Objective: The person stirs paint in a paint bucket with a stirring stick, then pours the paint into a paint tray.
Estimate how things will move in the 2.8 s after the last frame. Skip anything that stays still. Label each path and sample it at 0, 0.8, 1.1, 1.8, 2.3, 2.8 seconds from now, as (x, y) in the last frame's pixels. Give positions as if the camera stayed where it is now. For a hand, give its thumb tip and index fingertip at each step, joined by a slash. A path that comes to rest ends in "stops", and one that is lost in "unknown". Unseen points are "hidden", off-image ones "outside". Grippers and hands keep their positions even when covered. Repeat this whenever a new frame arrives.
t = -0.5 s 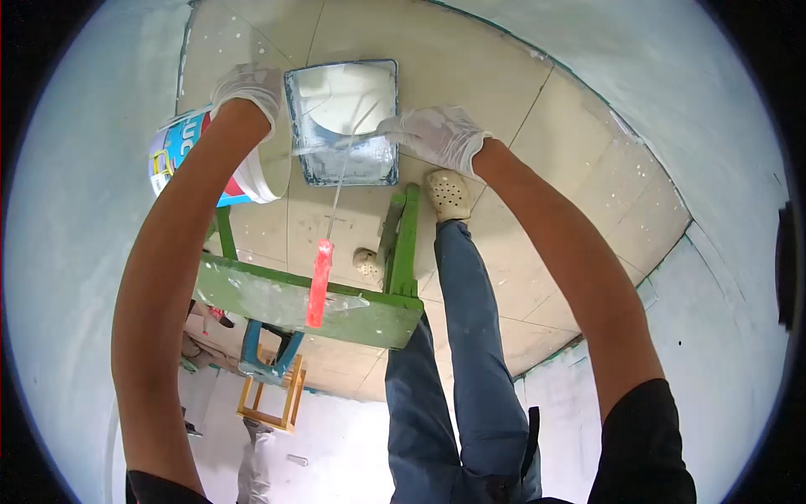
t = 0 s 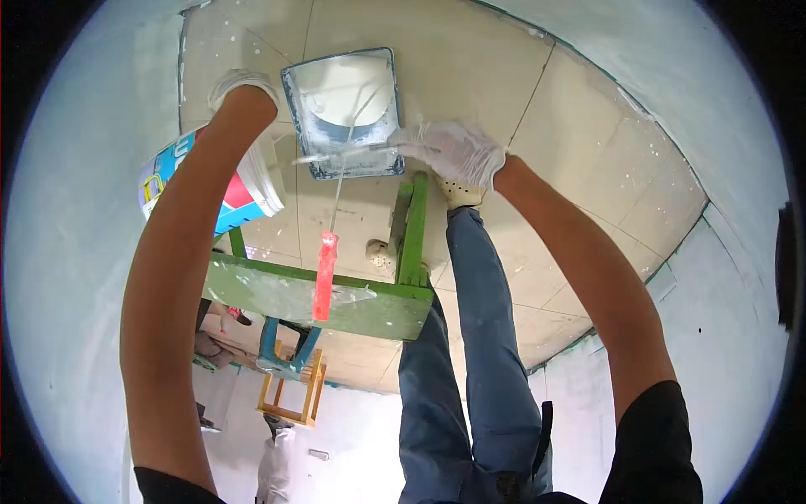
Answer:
white paint bucket with blue and red label: (212, 180) (210, 190) (208, 200) (211, 217) (219, 248) (225, 253)
paint-coated stirring stick: (365, 151) (371, 181) (358, 185) (334, 253) (208, 295) (202, 311)
left hand: (254, 97)/(251, 94) (266, 136)/(266, 115) (263, 148)/(260, 123) (216, 172)/(216, 162) (207, 252)/(176, 221) (185, 266)/(173, 245)
right hand: (406, 152)/(397, 145) (415, 183)/(407, 172) (400, 195)/(395, 182) (403, 275)/(413, 266) (225, 313)/(236, 304) (239, 338)/(277, 315)

